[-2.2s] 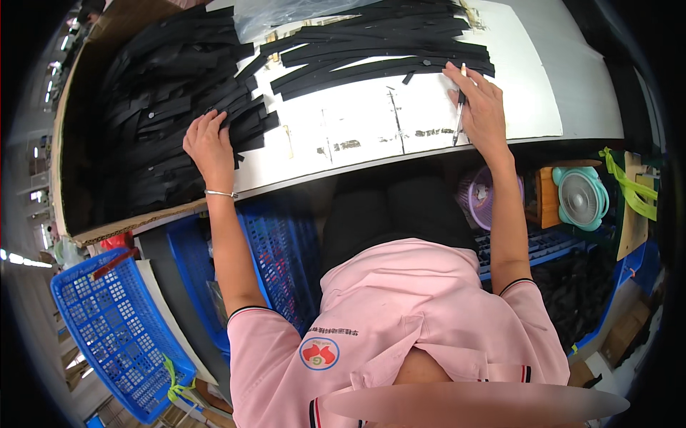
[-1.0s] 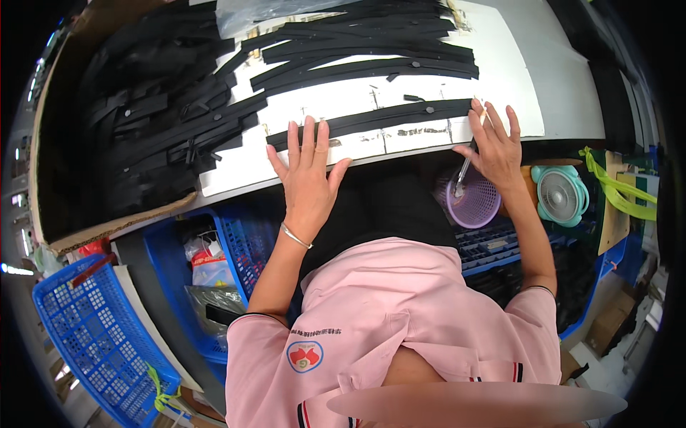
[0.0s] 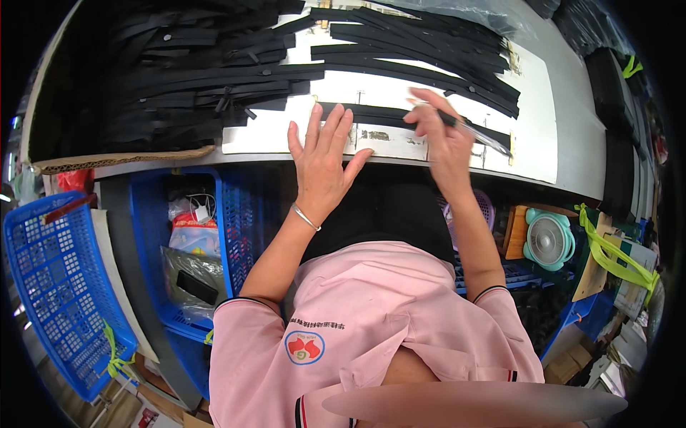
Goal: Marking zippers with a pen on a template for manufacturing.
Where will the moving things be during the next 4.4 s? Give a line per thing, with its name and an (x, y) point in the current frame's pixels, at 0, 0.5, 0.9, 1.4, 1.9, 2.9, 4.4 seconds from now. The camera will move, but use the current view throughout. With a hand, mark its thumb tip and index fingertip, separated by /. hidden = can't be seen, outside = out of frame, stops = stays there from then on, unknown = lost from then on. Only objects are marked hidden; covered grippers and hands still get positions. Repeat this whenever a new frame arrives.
clear pen with black grip: (463, 128) (405, 100) (401, 99) (434, 111) (470, 114) (460, 114) (509, 136)
black zipper: (407, 119) (419, 119) stops
left hand: (367, 152)/(348, 114) (371, 153)/(351, 114) (371, 152)/(352, 114) (368, 153)/(350, 116) (365, 154)/(347, 115) (419, 157)/(418, 127) (469, 140)/(474, 133)
right hand: (419, 108)/(411, 95) (369, 102)/(369, 106) (370, 105)/(368, 112) (393, 106)/(388, 109) (441, 108)/(438, 113) (435, 118)/(433, 125) (489, 130)/(485, 137)

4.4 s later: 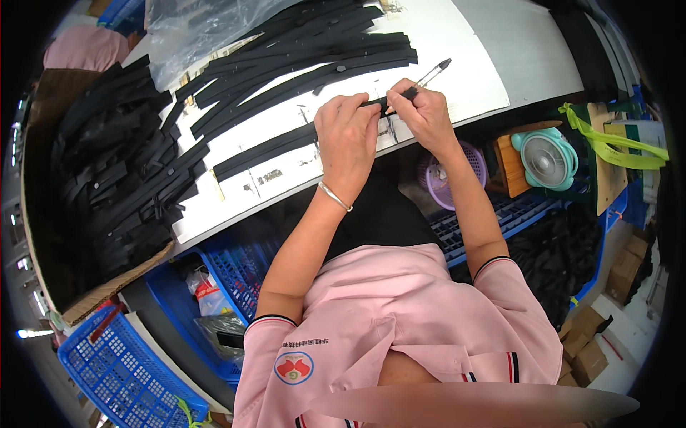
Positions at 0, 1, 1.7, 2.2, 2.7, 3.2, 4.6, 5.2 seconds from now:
clear pen with black grip: (418, 86) (452, 87) (451, 92) (409, 167) (440, 147) (389, 124) (281, 125) (319, 108)
black zipper: (315, 132) (297, 90) stops
black zipper: hidden hidden hidden (299, 145) (314, 138) (308, 138) stops
left hand: (375, 117)/(375, 108) (341, 105)/(334, 80) (243, 138)/(242, 128) (352, 156)/(328, 114) (278, 190)/(244, 168) (279, 182)/(245, 163) stops
right hand: (389, 94)/(393, 103) (419, 84)/(413, 88) (414, 80)/(406, 80) (395, 130)/(394, 108) (429, 113)/(429, 98) (336, 115)/(328, 106) (255, 146)/(266, 149) (290, 131)/(293, 136)

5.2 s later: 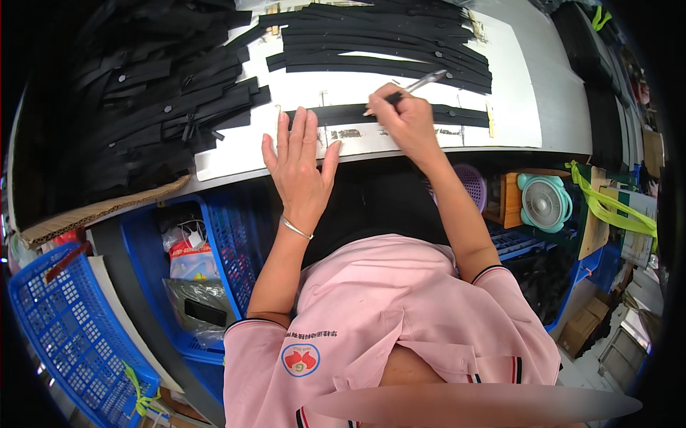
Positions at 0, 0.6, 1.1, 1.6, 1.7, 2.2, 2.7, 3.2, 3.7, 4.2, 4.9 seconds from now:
clear pen with black grip: (407, 91) (435, 96) (432, 97) (429, 101) (427, 100) (495, 106) (484, 104) (477, 105) (505, 124) (499, 117) (465, 112)
black zipper: (384, 112) (385, 112) (387, 112) (386, 112) (386, 112) (387, 113) (381, 114) (377, 114) (379, 84) (371, 83) (367, 70)
left hand: (335, 146)/(311, 115) (334, 146)/(310, 115) (391, 126)/(389, 109) (385, 119)/(385, 113) (387, 118)/(386, 113) (384, 119)/(384, 113) (446, 121)/(448, 113) (441, 118)/(444, 111) (431, 115)/(428, 84) (262, 100)/(258, 81) (251, 120)/(256, 114)
right hand: (372, 99)/(370, 106) (404, 93)/(406, 103) (399, 96)/(404, 103) (401, 104)/(403, 115) (401, 105)/(403, 114) (470, 100)/(464, 107) (460, 99)/(459, 104) (456, 105)/(455, 113) (480, 109)/(472, 113) (474, 104)/(468, 108) (456, 91)/(456, 76)

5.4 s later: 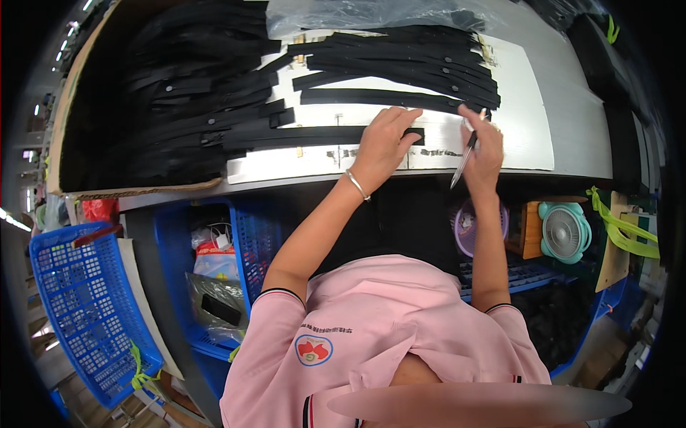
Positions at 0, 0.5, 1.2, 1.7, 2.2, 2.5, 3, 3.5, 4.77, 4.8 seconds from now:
clear pen with black grip: (467, 150) (477, 186) (501, 182) (393, 122) (387, 125) (384, 127) (412, 131) (456, 138) (443, 139) (443, 140)
black zipper: (325, 135) (379, 141) (399, 140) (405, 139) (404, 139) (404, 139) (400, 140) hidden (402, 138) (402, 138)
left hand: (417, 136)/(419, 112) (388, 157)/(395, 136) (354, 169)/(337, 138) stops
right hand: (463, 128)/(464, 109) (470, 159)/(474, 138) (482, 147)/(486, 128) (355, 127)/(359, 130) (352, 130)/(357, 134) (352, 138)/(359, 145) (382, 128)/(379, 129) (420, 130)/(423, 132) (414, 138)/(419, 142) (413, 139)/(418, 142)

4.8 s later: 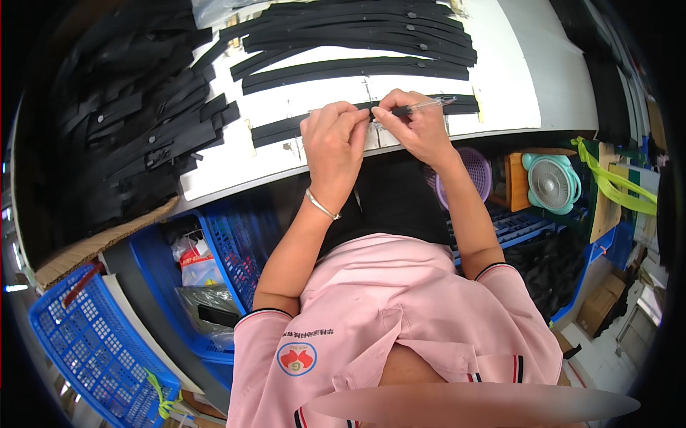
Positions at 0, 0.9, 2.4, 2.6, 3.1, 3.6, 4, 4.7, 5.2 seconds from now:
clear pen with black grip: (413, 107) (480, 98) (473, 133) (474, 136) (461, 153) (438, 157) (448, 154) (445, 54) (480, 128)
black zipper: (354, 66) (354, 66) (354, 66) (354, 66) (354, 66) (354, 66) (354, 66) (352, 40) hidden
black zipper: (364, 110) (361, 115) (366, 106) (366, 106) (366, 106) (366, 106) (366, 106) (349, 49) (361, 56)
small white pen tip: hidden hidden (450, 135) (421, 132) (406, 164) (395, 166) (403, 156) (438, 20) (473, 86)
left hand: (365, 121)/(365, 117) (425, 112)/(428, 106) (436, 145)/(439, 133) (417, 153)/(418, 139) (399, 171)/(400, 160) (393, 177)/(393, 164) (397, 168)/(396, 157) (352, 76)/(338, 50) (196, 142)/(194, 134)
right hand: (378, 111)/(384, 113) (446, 89)/(446, 97) (445, 137)/(448, 127) (464, 135)/(455, 130) (435, 153)/(433, 155) (429, 156)/(422, 152) (407, 155)/(396, 145) (427, 53)/(429, 32) (458, 105)/(467, 100)

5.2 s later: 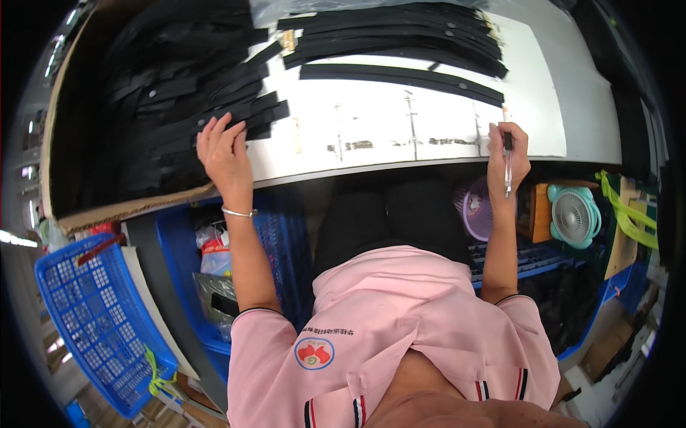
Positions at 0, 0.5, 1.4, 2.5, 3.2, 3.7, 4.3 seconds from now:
clear pen with black grip: (508, 153) (477, 179) (503, 176) (390, 110) (384, 110) (383, 113) (458, 112)
black zipper: hidden (343, 144) (403, 126) (396, 123) (400, 125) stops
left hand: (242, 132)/(241, 125) (418, 127)/(423, 113) (347, 161)/(330, 132) (357, 158)/(335, 132) (354, 158)/(334, 132) stops
right hand: (490, 129)/(499, 125) (452, 143)/(457, 121) (496, 145)/(503, 126) (353, 119)/(357, 116) (349, 128)/(357, 126) (350, 136)/(355, 134) (420, 111)/(425, 113)

